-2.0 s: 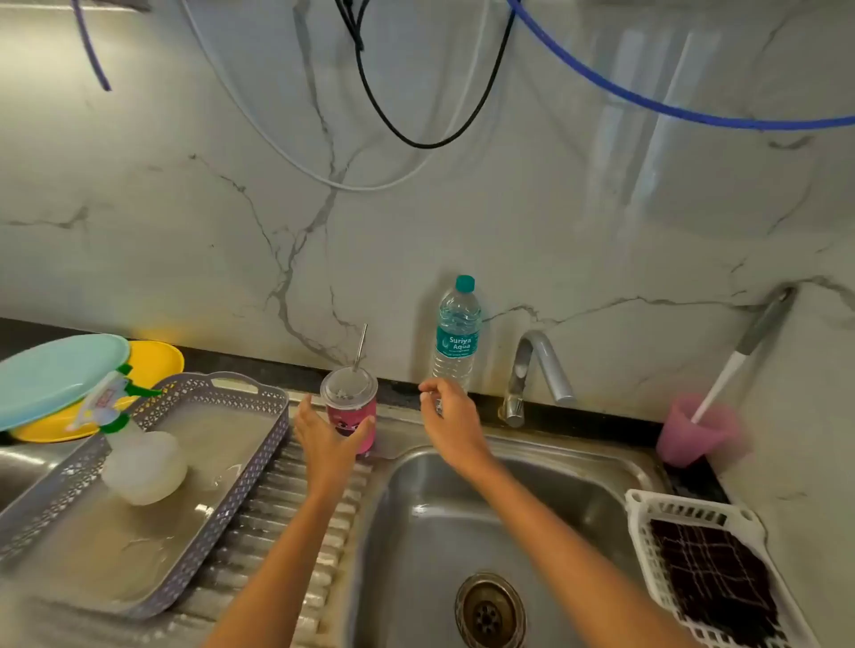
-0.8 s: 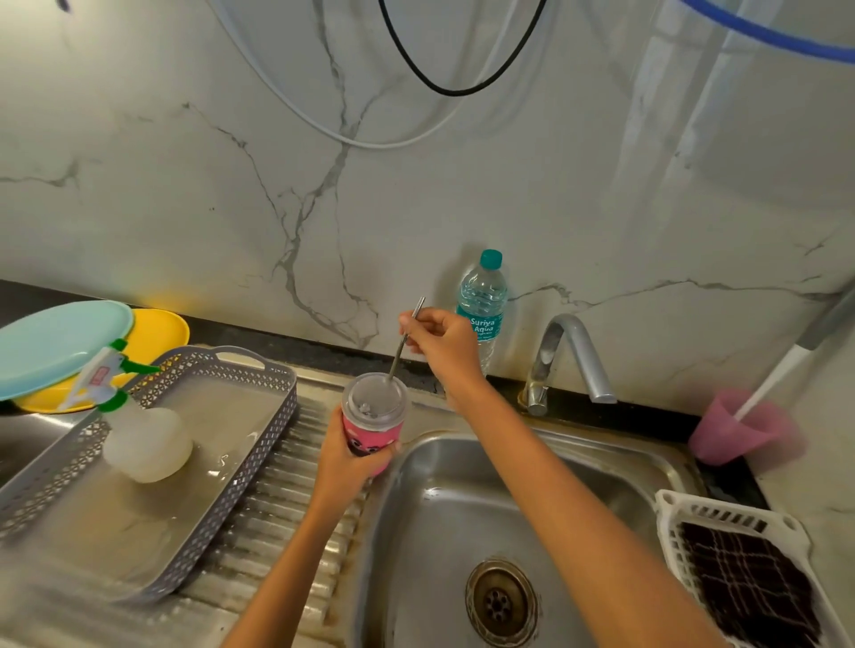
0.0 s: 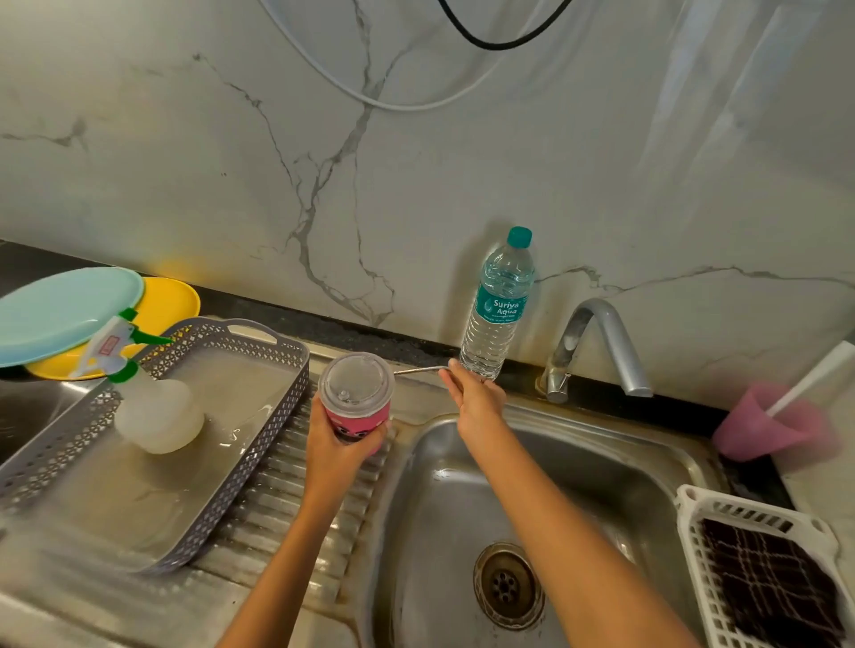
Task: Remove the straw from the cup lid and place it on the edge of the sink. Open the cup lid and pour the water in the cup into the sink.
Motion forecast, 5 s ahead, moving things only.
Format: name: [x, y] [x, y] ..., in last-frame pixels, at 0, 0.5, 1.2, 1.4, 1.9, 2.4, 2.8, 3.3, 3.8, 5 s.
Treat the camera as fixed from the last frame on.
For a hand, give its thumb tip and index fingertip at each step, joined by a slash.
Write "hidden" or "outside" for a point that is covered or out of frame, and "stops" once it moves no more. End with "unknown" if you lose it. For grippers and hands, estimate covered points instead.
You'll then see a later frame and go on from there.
pink steel tumbler cup: [357, 418] [366, 416] [369, 418] [377, 424] [402, 460] [405, 484] [369, 472] [328, 463] [371, 463] [588, 497]
clear round cup lid: [357, 383] [367, 380] [369, 382] [376, 387] [407, 413] [406, 416] [419, 380] hidden hidden [373, 427]
bent metal straw: [412, 370] [418, 395] [413, 397] [411, 397] stops
left hand: [391, 432]/[343, 380] [400, 429]/[351, 379] [402, 429]/[355, 380] [410, 438]/[363, 383] [432, 481]/[409, 413] [428, 506]/[416, 435] [396, 512]/[371, 430] [357, 502]/[327, 428] [400, 501]/[369, 422] [507, 542]/[485, 468]
right hand: [444, 367]/[454, 368] [441, 406]/[449, 401] [448, 405]/[458, 395] [433, 370]/[430, 372] [382, 436]/[400, 380] [383, 425]/[375, 394] [394, 393]/[412, 360] [343, 441]/[355, 397] [424, 475]/[409, 419] [589, 538]/[588, 457]

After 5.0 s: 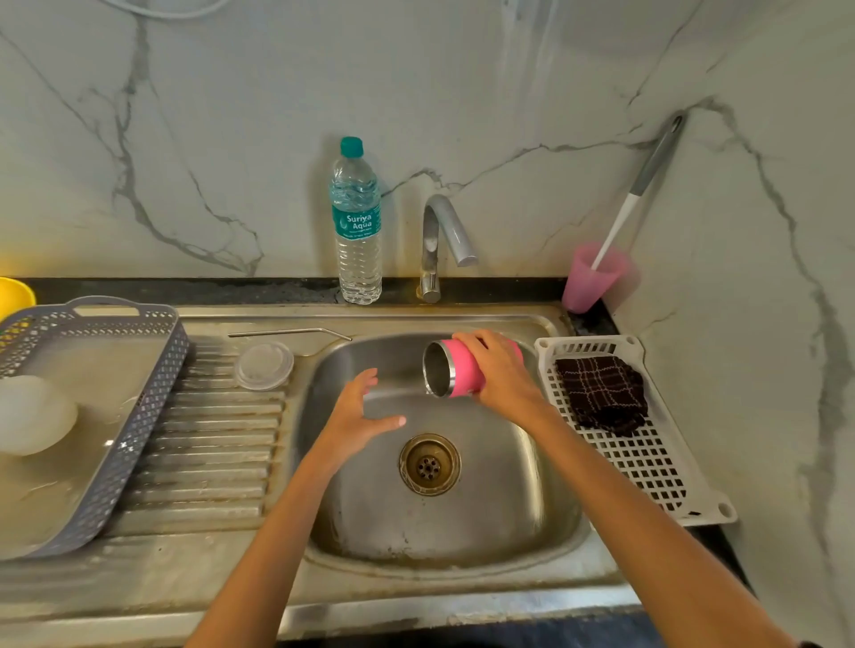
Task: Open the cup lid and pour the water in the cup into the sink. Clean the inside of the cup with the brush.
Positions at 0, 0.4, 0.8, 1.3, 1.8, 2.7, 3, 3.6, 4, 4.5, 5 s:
pink steel tumbler cup: [464, 367] [468, 359] [465, 352] [460, 370] [488, 354] [487, 319] [476, 328] [413, 358] [391, 357] [410, 371] [394, 363]
grey and white bottle brush: [628, 204] [628, 204] [628, 204] [628, 204] [628, 204] [639, 186] [685, 147] [603, 275] [505, 338] [492, 353] [484, 362]
left hand: [404, 422]/[377, 371] [392, 421]/[368, 375] [409, 417]/[385, 372] [461, 390]/[424, 343] [512, 377]/[495, 322] [515, 338]/[490, 287] [505, 346]/[474, 293] [435, 387]/[417, 323] [414, 396]/[406, 325] [431, 414]/[430, 341] [410, 402]/[407, 332]
right hand: [468, 398]/[457, 335] [480, 381]/[461, 329] [477, 385]/[458, 331] [446, 399]/[463, 345] [497, 401]/[490, 341] [641, 223]/[636, 226] [674, 178]/[672, 169] [591, 278]/[583, 274] [490, 347]/[491, 347] [473, 353]/[485, 356] [463, 360]/[489, 366]

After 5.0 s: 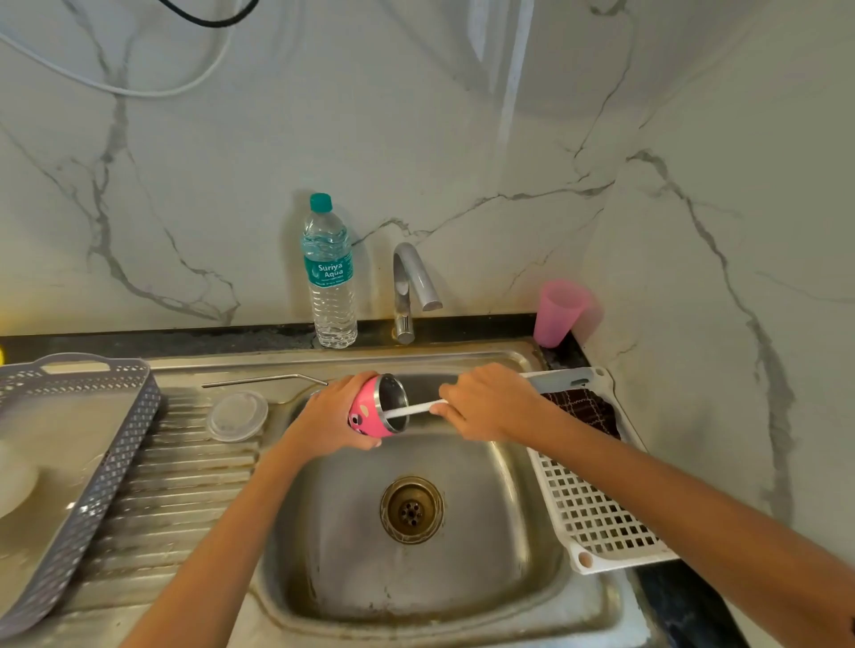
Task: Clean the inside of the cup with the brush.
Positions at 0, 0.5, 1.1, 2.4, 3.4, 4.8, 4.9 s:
pink steel tumbler cup: [367, 408] [378, 418] [369, 414] [363, 392] [354, 392] [340, 389] [342, 380]
grey and white bottle brush: [454, 402] [465, 393] [462, 422] [448, 418] [468, 401] [470, 389] [467, 398]
left hand: [384, 447]/[379, 375] [387, 456]/[390, 380] [386, 449]/[383, 379] [375, 429]/[367, 342] [357, 434]/[360, 357] [344, 429]/[350, 355] [346, 420]/[348, 345]
right hand: [432, 401]/[459, 405] [443, 389]/[478, 402] [434, 415]/[468, 428] [420, 410]/[451, 422] [437, 386]/[476, 406] [431, 373]/[475, 392] [431, 382]/[471, 401]

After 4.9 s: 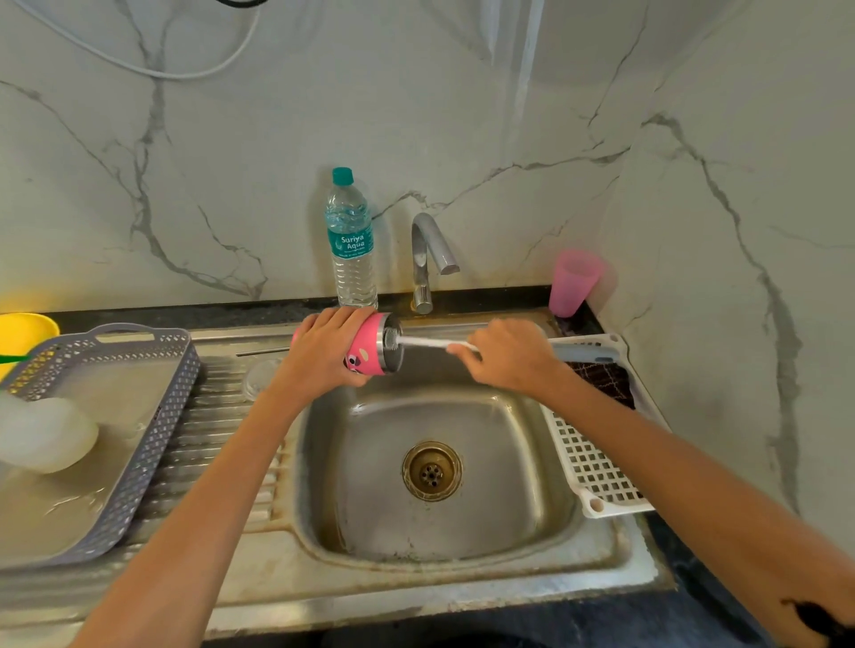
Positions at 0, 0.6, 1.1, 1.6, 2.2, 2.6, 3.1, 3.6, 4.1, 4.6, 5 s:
pink steel tumbler cup: [366, 342] [365, 369] [362, 353] [354, 355] [368, 367] [370, 372] [379, 358] [375, 350] [375, 345] [385, 357] [380, 356]
grey and white bottle brush: [484, 347] [481, 357] [494, 353] [478, 378] [475, 366] [473, 363] [471, 381] [464, 374] [469, 358] [490, 354] [484, 349]
left hand: [370, 379]/[371, 310] [369, 406]/[372, 336] [372, 393]/[371, 321] [359, 392]/[365, 320] [370, 404]/[383, 333] [373, 410]/[383, 339] [390, 396]/[396, 324] [388, 388]/[390, 316] [382, 381]/[390, 309] [391, 391]/[399, 323] [385, 390]/[391, 322]
right hand: [450, 341]/[488, 359] [448, 354]/[487, 370] [461, 346]/[501, 366] [437, 371]/[470, 385] [438, 357]/[472, 380] [435, 356]/[472, 376] [437, 370]/[472, 390] [427, 368]/[465, 385] [428, 351]/[468, 368] [451, 347]/[492, 367] [443, 343]/[485, 362]

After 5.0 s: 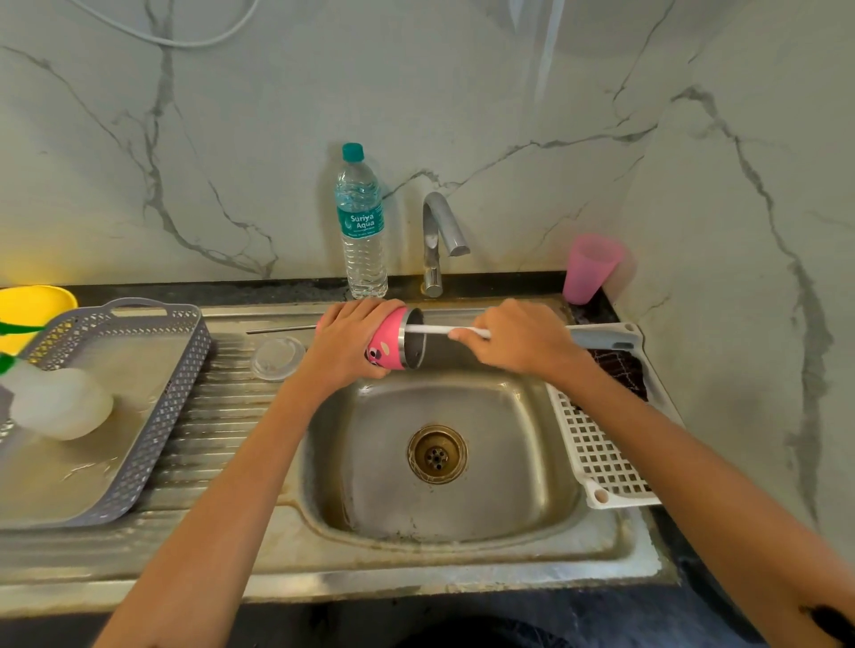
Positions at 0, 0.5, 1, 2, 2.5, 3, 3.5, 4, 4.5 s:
pink steel tumbler cup: [386, 338] [380, 340] [385, 322] [394, 347] [396, 343] [385, 347] [390, 363] [382, 356] [385, 343]
grey and white bottle brush: [492, 334] [487, 342] [482, 347] [492, 333] [499, 350] [481, 368] [486, 375] [501, 346] [507, 353]
left hand: [391, 373]/[398, 304] [388, 376]/[390, 305] [390, 358]/[395, 286] [401, 386]/[403, 314] [403, 381]/[407, 309] [391, 386]/[396, 314] [392, 399]/[399, 329] [387, 392]/[389, 320] [390, 378]/[396, 307]
right hand: [450, 327]/[493, 348] [451, 334]/[486, 355] [445, 341]/[482, 361] [452, 329]/[493, 345] [461, 341]/[500, 363] [446, 363]/[485, 379] [454, 368]/[494, 381] [459, 341]/[501, 360] [467, 346]/[506, 366]

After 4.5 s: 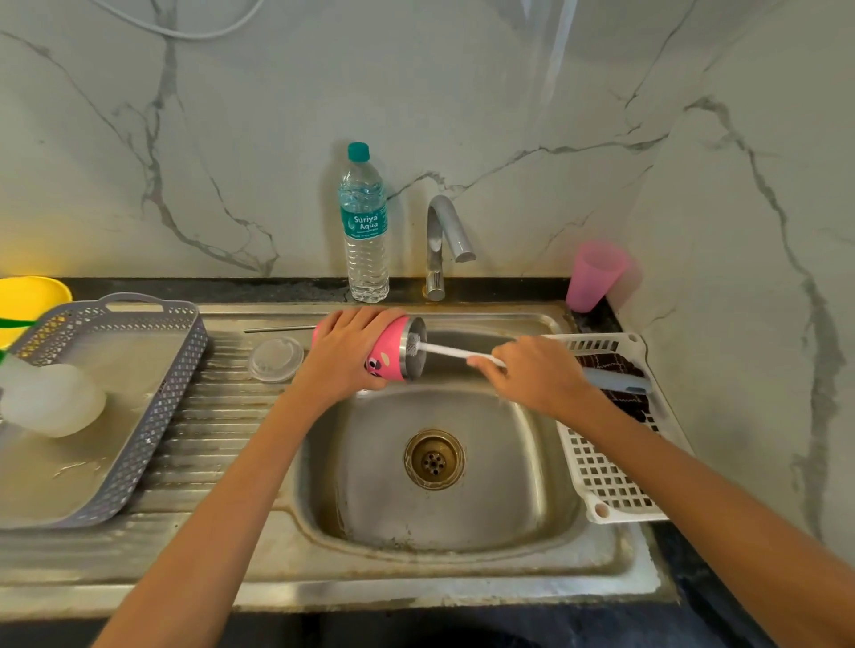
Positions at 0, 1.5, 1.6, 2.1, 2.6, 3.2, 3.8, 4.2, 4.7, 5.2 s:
pink steel tumbler cup: [386, 347] [368, 337] [370, 330] [371, 327] [371, 341] [379, 341] [381, 342] [384, 340] [389, 344] [393, 351]
grey and white bottle brush: [510, 362] [504, 354] [493, 372] [494, 366] [489, 368] [486, 345] [483, 352] [485, 356] [476, 373] [476, 374]
left hand: [390, 383]/[398, 312] [373, 375]/[381, 303] [371, 369]/[383, 296] [374, 366]/[385, 294] [372, 377]/[386, 305] [387, 376]/[392, 305] [391, 379]/[398, 306] [396, 378]/[401, 304] [398, 381]/[409, 309] [399, 387]/[411, 317]
right hand: [469, 354]/[509, 375] [464, 342]/[501, 368] [454, 361]/[490, 387] [448, 351]/[488, 381] [447, 357]/[483, 380] [447, 339]/[490, 357] [444, 347]/[486, 360] [447, 349]/[488, 367] [439, 363]/[478, 381] [438, 362]/[480, 379]

